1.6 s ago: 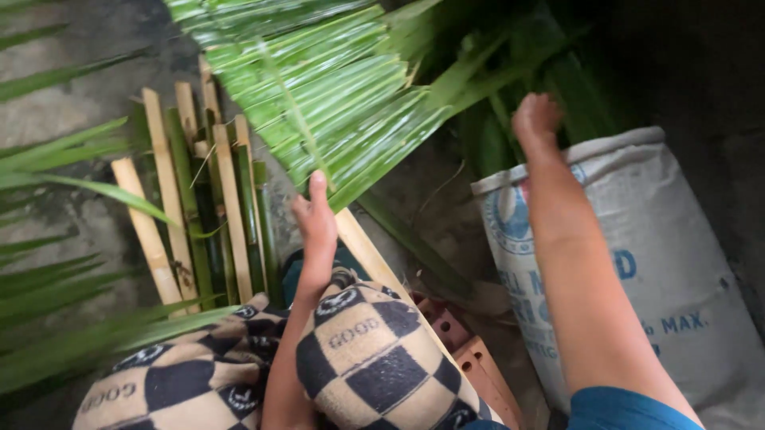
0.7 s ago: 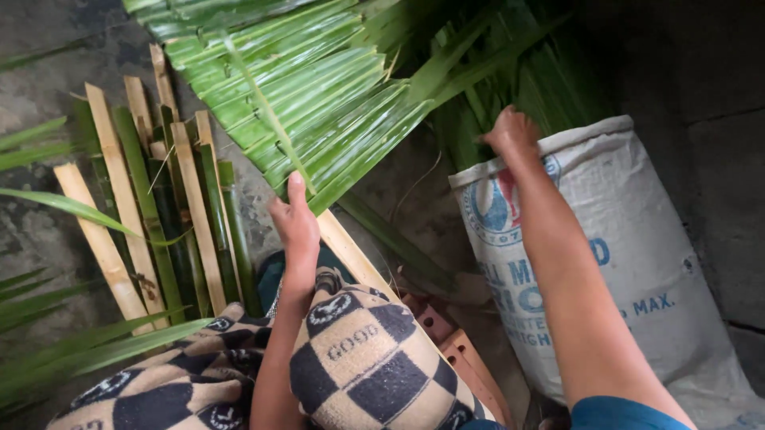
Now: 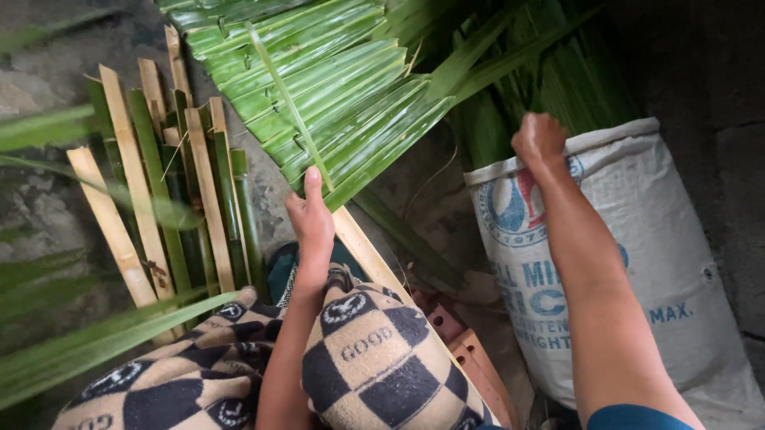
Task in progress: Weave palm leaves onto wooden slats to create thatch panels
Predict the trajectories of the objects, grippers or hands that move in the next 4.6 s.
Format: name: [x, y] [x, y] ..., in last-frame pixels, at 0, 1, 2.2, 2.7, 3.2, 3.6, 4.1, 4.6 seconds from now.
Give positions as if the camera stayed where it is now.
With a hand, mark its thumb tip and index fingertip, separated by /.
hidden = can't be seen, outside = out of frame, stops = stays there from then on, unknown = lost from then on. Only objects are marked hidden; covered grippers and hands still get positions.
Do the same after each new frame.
palm thatch panel on a wooden slat: [311, 78] [303, 72] [302, 78] [302, 70] [303, 68] [300, 65] [301, 74] [295, 56]
bunch of loose palm leaves: [520, 87] [522, 78] [509, 94] [511, 66] [498, 55] [511, 91] [495, 65] [496, 60]
left hand: [311, 177]/[321, 179] [316, 180]/[324, 187] [317, 184]/[323, 190] [317, 185]/[325, 195] [316, 188]/[321, 184] [313, 184]/[314, 179] [314, 182]/[323, 184] [314, 187]/[322, 183]
right hand: [529, 133]/[528, 133] [539, 118]/[541, 114] [520, 141]/[529, 138] [504, 99]/[515, 88] [504, 103]/[515, 102] [509, 139]/[528, 137] [487, 88]/[499, 91] [505, 74]/[496, 78]

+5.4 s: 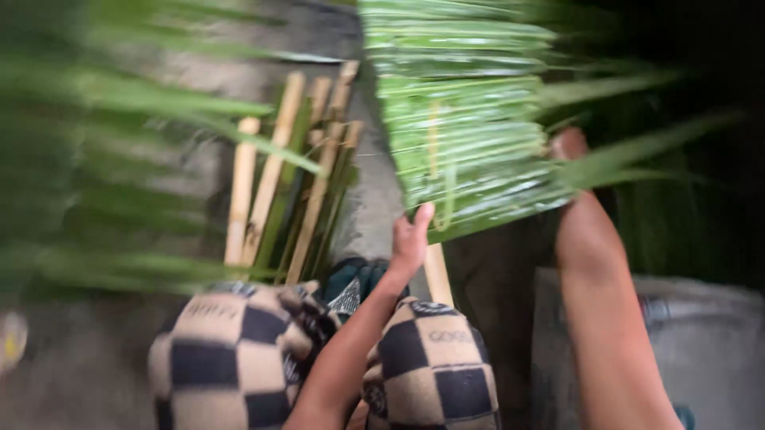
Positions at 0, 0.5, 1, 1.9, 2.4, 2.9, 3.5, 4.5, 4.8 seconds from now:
palm thatch panel on a wooden slat: [460, 102] [479, 72] [346, 74] [437, 84] [422, 72] [436, 88] [455, 110] [456, 129] [453, 128]
bunch of loose palm leaves: [574, 125] [483, 180] [421, 218] [500, 291] stops
left hand: [426, 209]/[430, 213] [439, 199]/[441, 208] [337, 182]/[344, 194] [396, 197]/[403, 200] [394, 187]/[396, 200] [416, 217]/[418, 222] [424, 226]/[416, 230] [421, 215]/[423, 219] [424, 207]/[418, 210]
right hand: [509, 159]/[501, 160] [393, 140]/[386, 134] [444, 211]/[444, 194] outside/[486, 429] outside outside [493, 227]/[474, 211] [476, 196]/[476, 200] [474, 197]/[473, 203]

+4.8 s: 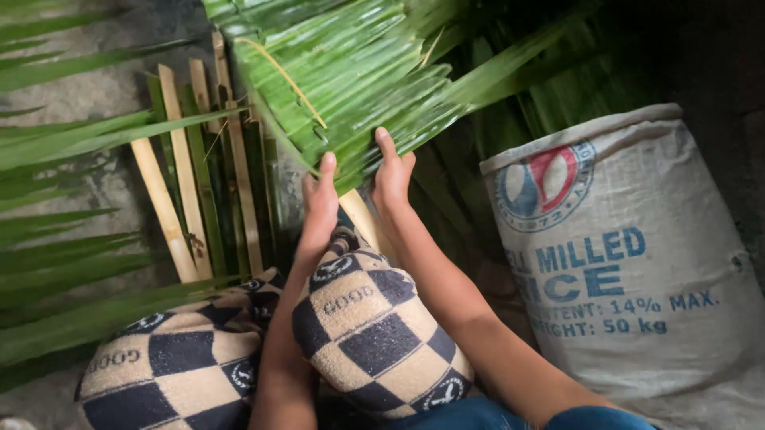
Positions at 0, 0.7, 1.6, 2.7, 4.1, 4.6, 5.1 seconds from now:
palm thatch panel on a wooden slat: [329, 60] [323, 67] [335, 64] [326, 68] [324, 57] [325, 64] [315, 70]
long green palm leaf: hidden hidden hidden hidden [425, 187] [441, 194] [508, 199]
left hand: [330, 155]/[333, 161] [295, 131]/[277, 128] [320, 146]/[327, 147] [281, 117]/[285, 119] [325, 161]/[327, 161] [323, 158]/[327, 157] [315, 167]/[324, 166]
right hand: [381, 127]/[388, 133] [379, 131]/[385, 135] [361, 129]/[370, 116] [336, 141]/[350, 141] [429, 212]/[443, 191] [486, 238]/[495, 246] [613, 301]/[618, 296]

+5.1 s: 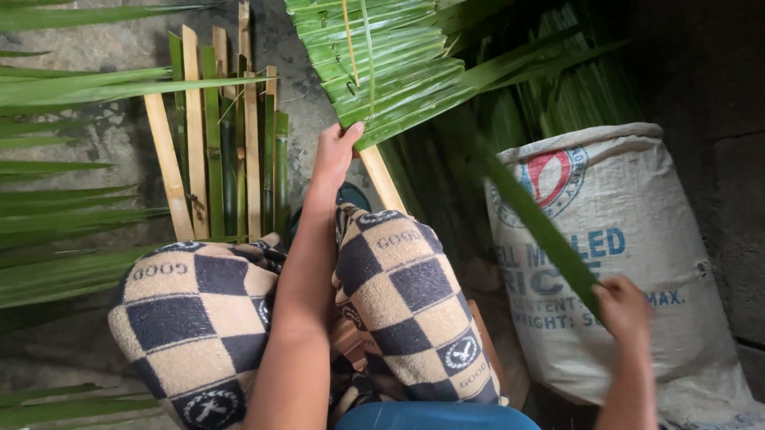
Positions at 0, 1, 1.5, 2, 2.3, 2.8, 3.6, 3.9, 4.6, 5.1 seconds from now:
palm thatch panel on a wooden slat: [377, 38] [362, 6] [348, 8] [364, 2] [327, 18] [349, 39] [359, 35] [363, 34] [364, 35] [365, 41]
long green palm leaf: [514, 193] [667, 129] [222, 241] [265, 210] [263, 221] [272, 214] [269, 204] [268, 205] [257, 190] [264, 186]
left hand: [357, 127]/[363, 129] [359, 126]/[360, 133] [352, 120]/[354, 122] [361, 115]/[361, 117] [335, 126]/[335, 130] [340, 128]/[339, 128] [343, 109]/[346, 112] [334, 133]/[340, 121] [357, 136]/[344, 133] [356, 138]/[343, 133]
right hand: [599, 291]/[603, 288] [671, 142]/[642, 148] [434, 144]/[423, 147] [398, 190]/[393, 181] [407, 123]/[410, 125] [394, 116]/[395, 120] [394, 109]/[399, 112] [398, 111]/[402, 114] [397, 108]/[401, 113] [374, 113]/[382, 116]

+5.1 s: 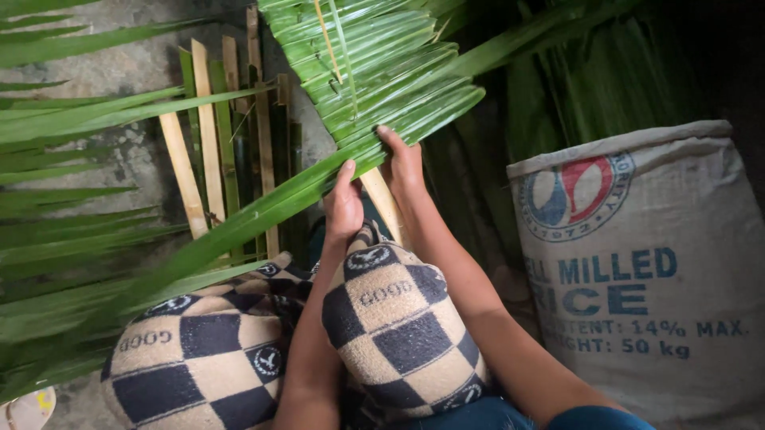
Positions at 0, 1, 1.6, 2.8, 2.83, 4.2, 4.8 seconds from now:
palm thatch panel on a wooden slat: [365, 48] [363, 53] [359, 59] [376, 36] [380, 36] [375, 53] [374, 58]
long green palm leaf: [265, 211] [268, 204] [265, 208] [249, 219] [252, 218] [262, 228] [267, 226]
left hand: [359, 157]/[346, 151] [357, 163]/[343, 152] [356, 162]/[346, 153] [365, 193]/[337, 163] [362, 193]/[335, 162] [356, 177]/[340, 163] [351, 172]/[338, 162]
right hand: [379, 127]/[390, 127] [384, 122]/[395, 122] [360, 138]/[373, 132] [376, 133]/[392, 125] [377, 134]/[393, 126] [369, 148]/[384, 141] [370, 149]/[384, 138]

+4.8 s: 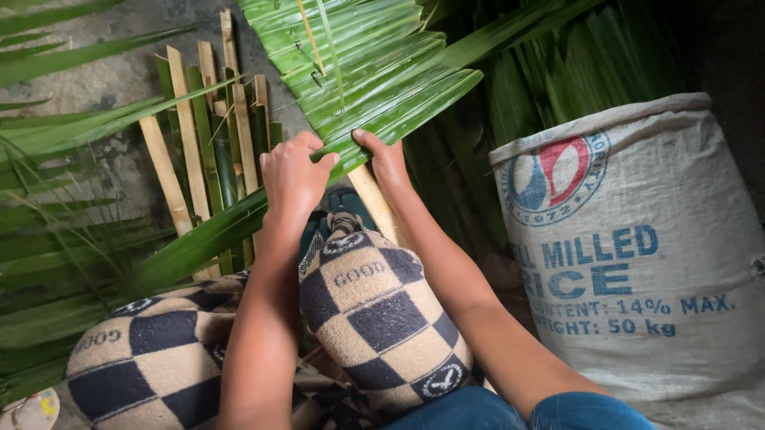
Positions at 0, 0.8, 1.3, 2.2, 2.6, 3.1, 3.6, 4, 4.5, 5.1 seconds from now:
palm thatch panel on a wooden slat: [349, 45] [348, 46] [347, 49] [347, 4] [338, 18] [338, 37] [349, 37] [348, 40] [353, 39] [356, 41]
long green palm leaf: [253, 215] [253, 213] [255, 211] [449, 94] [436, 108] [442, 106] [487, 94] [483, 95] [478, 92] [471, 99]
left hand: [333, 157]/[320, 149] [333, 157]/[322, 149] [336, 182]/[324, 161] [359, 135]/[353, 137] [363, 136]/[351, 143] [361, 138]/[357, 145] [367, 148]/[366, 148] [369, 144]/[368, 141] [366, 142]/[369, 148] [362, 137]/[367, 145]
right hand: [351, 135]/[365, 124] [352, 133]/[366, 126] [349, 134]/[363, 127] [357, 132]/[376, 113] [389, 162]/[400, 142] [483, 111]/[436, 95] [494, 99]/[483, 98] [510, 100]/[506, 100] [468, 108]/[476, 116] [412, 134]/[412, 134]

